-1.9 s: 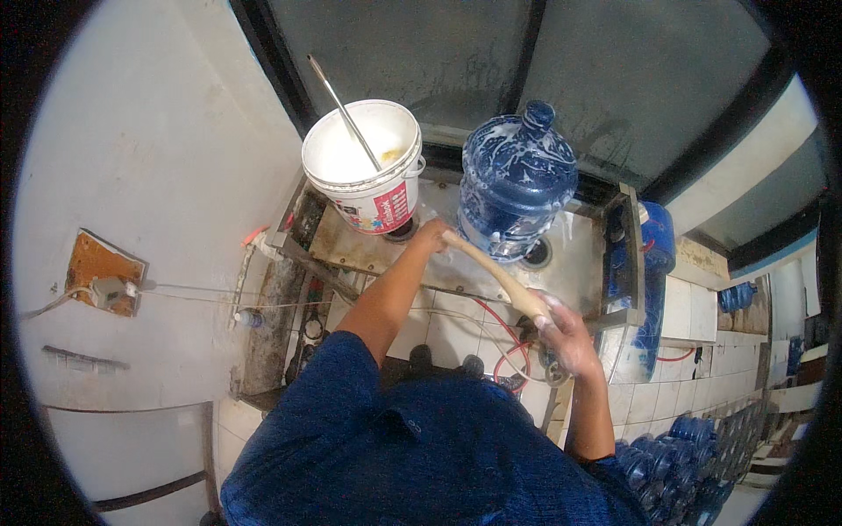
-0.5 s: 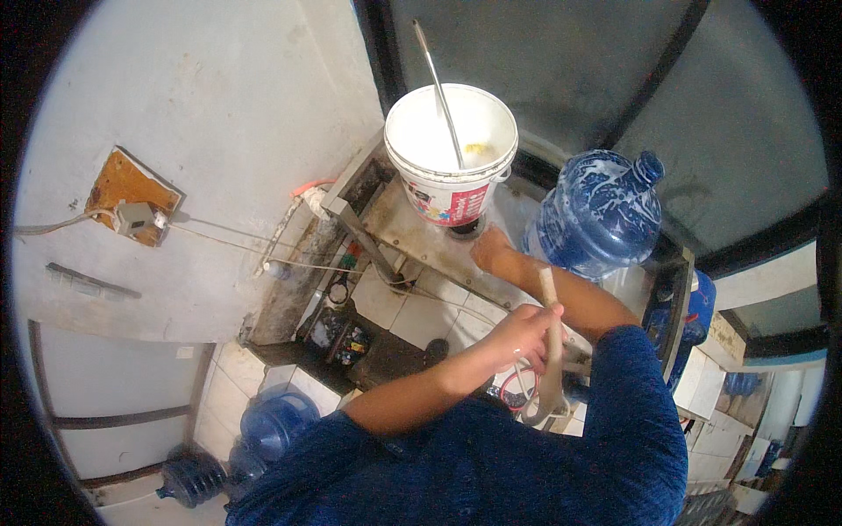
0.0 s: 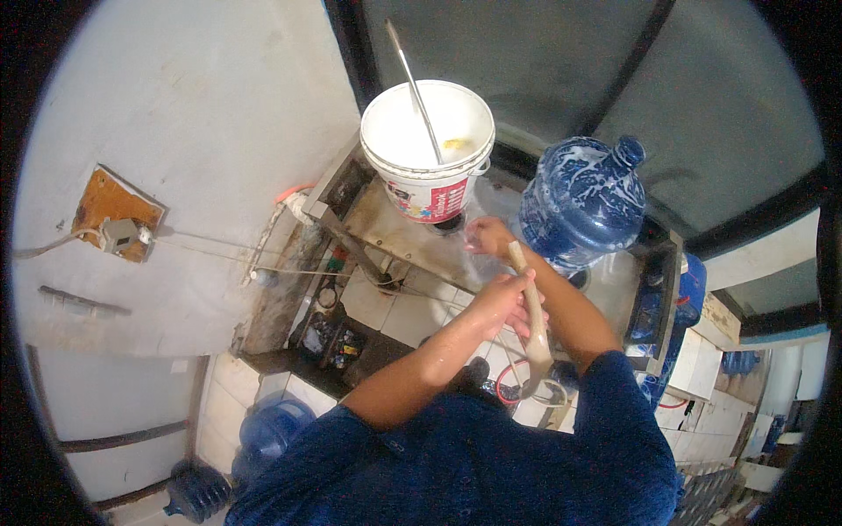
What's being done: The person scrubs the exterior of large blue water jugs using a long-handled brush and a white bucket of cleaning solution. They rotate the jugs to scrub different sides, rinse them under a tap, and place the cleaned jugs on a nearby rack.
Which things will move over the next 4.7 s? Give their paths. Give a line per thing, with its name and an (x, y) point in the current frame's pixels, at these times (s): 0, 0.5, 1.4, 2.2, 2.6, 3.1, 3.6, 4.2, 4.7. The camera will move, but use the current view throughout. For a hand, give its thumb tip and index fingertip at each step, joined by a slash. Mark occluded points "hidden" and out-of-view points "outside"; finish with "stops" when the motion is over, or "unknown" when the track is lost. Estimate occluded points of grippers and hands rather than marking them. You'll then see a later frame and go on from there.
beige water hose: (534, 318) (568, 334) (639, 278) (646, 256) (655, 233) (655, 211) (647, 194) (647, 185) (648, 184)
left hand: (534, 269)/(539, 298) (575, 291)/(573, 320) (638, 223)/(639, 247) (559, 187)/(555, 184) (596, 175)/(591, 139) (626, 181)/(613, 155) (620, 162)/(615, 144) (621, 158)/(620, 114) (620, 168)/(631, 131)
right hand: (469, 232)/(464, 233) (508, 255)/(512, 254) (663, 280)/(654, 260) (653, 290)/(653, 279) (664, 272)/(668, 262) (667, 254)/(671, 239) (662, 236)/(664, 221) (661, 227)/(662, 210) (664, 226)/(664, 211)

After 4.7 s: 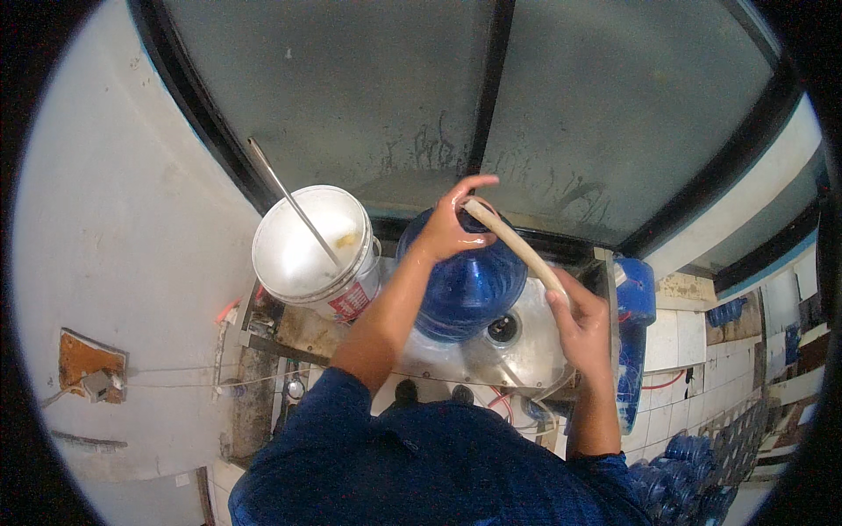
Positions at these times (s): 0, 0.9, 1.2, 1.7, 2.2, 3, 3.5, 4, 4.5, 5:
large blue water jug: (467, 275) (457, 257) (455, 255) (458, 257) (459, 250) (460, 298) (483, 291) (487, 281) (485, 289) (488, 292)
beige water hose: (522, 250) (520, 289) (537, 325) (523, 305) (533, 262) (547, 314) (564, 306) (481, 294) (577, 291) (554, 296)
left hand: (494, 235)/(497, 189) (466, 245)/(444, 194) (396, 277)/(395, 269) (438, 247)/(401, 226) (499, 189)/(479, 171) (371, 350)/(371, 326) (411, 286)/(408, 266) (428, 287)/(417, 255) (398, 317)/(395, 303) (463, 260)/(449, 245)
right hand: (549, 292)/(549, 271) (548, 325)/(547, 308) (560, 355)/(558, 344) (549, 343)/(547, 325) (559, 312)/(561, 290) (562, 342)/(562, 329) (578, 332)/(579, 322) (502, 318)/(502, 304) (587, 313)/(588, 307) (572, 320)/(573, 312)

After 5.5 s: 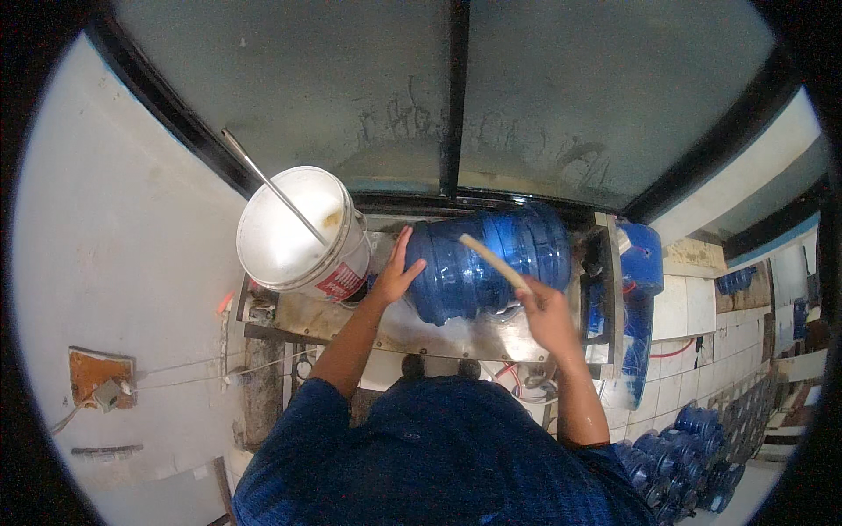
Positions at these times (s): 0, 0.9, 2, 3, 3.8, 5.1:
beige water hose: (501, 267) (496, 285) (566, 264) (584, 248) (475, 274) (513, 268)
left hand: (424, 263)/(413, 232) (430, 257)/(428, 225) (404, 281)/(402, 252) (400, 304)/(395, 284) (409, 277)/(399, 248) (413, 289)/(400, 254)
right hand: (521, 291)/(522, 277) (517, 310)/(518, 294) (577, 290)/(581, 278) (595, 267)/(598, 259) (498, 297)/(497, 284) (535, 292)/(535, 279)

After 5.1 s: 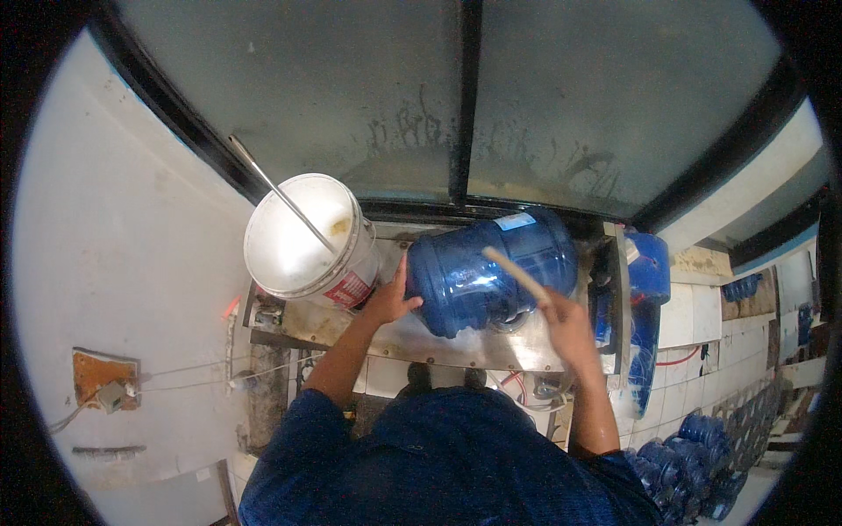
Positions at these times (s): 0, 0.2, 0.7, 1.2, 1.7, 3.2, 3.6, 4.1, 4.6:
large blue water jug: (488, 272) (489, 276) (481, 276) (486, 271) (500, 256) (465, 237) stops
beige water hose: (522, 279) (590, 271) (590, 250) (593, 310) (622, 290) (599, 320) (625, 323) (636, 333) (635, 337)
left hand: (421, 298)/(409, 262) (405, 327)/(399, 315) (392, 317)/(384, 294) (441, 284)/(426, 257) (528, 186)/(508, 164) (471, 314)/(449, 295) (564, 360)/(552, 378) (559, 383)/(551, 395) (569, 379)/(554, 404)
right hand: (544, 303)/(544, 290) (601, 293)/(602, 285) (595, 258)/(594, 253) (608, 324)/(602, 306) (610, 302)/(607, 278) (581, 342)/(580, 325) (604, 280)/(588, 275) (556, 239)/(553, 239) (566, 241)/(563, 234)

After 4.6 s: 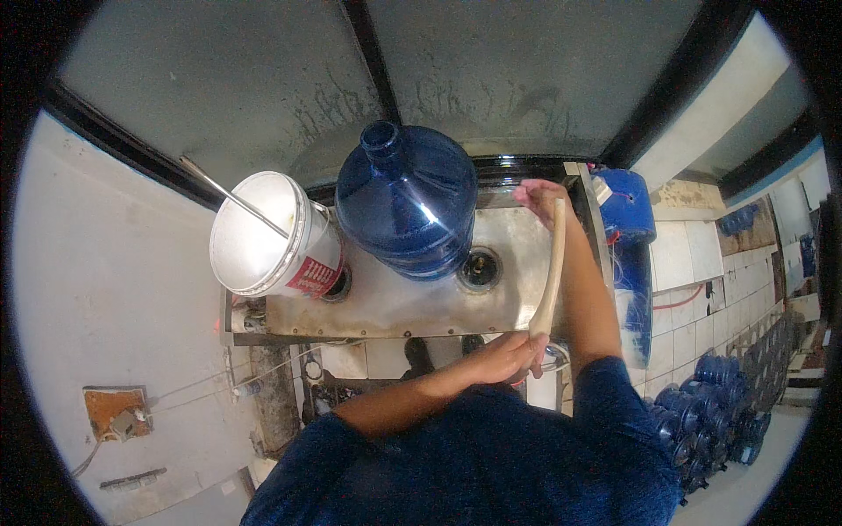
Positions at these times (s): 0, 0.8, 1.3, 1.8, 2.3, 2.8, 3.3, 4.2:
large blue water jug: (407, 201) (407, 201) (407, 201) (407, 201) (415, 203) (461, 245) (570, 386) (539, 439)
beige water hose: (553, 276) (558, 265) (565, 253) (563, 253) (544, 256) (559, 247) stops
left hand: (543, 336)/(534, 365) (556, 309)/(554, 339) (552, 210)/(565, 238) (435, 230)/(425, 221) (411, 153)/(396, 139) (415, 219)/(412, 163) (584, 285)/(591, 284) (586, 380)/(575, 373)
right hand: (527, 189)/(524, 182) (549, 204)/(540, 200) (569, 351)/(577, 335) (561, 300)/(565, 275) (542, 235)/(545, 224) (540, 328)/(527, 322) (584, 452)/(576, 430) (557, 480)/(548, 464)

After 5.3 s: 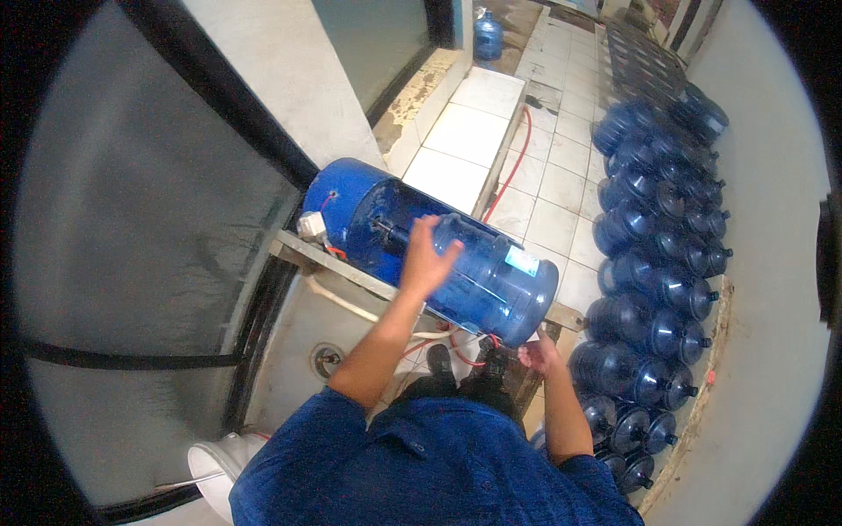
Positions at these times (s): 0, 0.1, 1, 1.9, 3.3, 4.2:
large blue water jug: (484, 280) (467, 272) (460, 269) stops
left hand: (455, 244)/(430, 218) (415, 223)/(389, 204) (419, 223)/(410, 199) (438, 244)/(435, 215) (429, 251)/(423, 223) (435, 223)/(434, 211)
right hand: (539, 325)/(520, 345) (533, 321)/(512, 342) (539, 269)/(521, 276) (522, 277)/(534, 265) (505, 325)/(499, 333) (519, 262)/(535, 263)

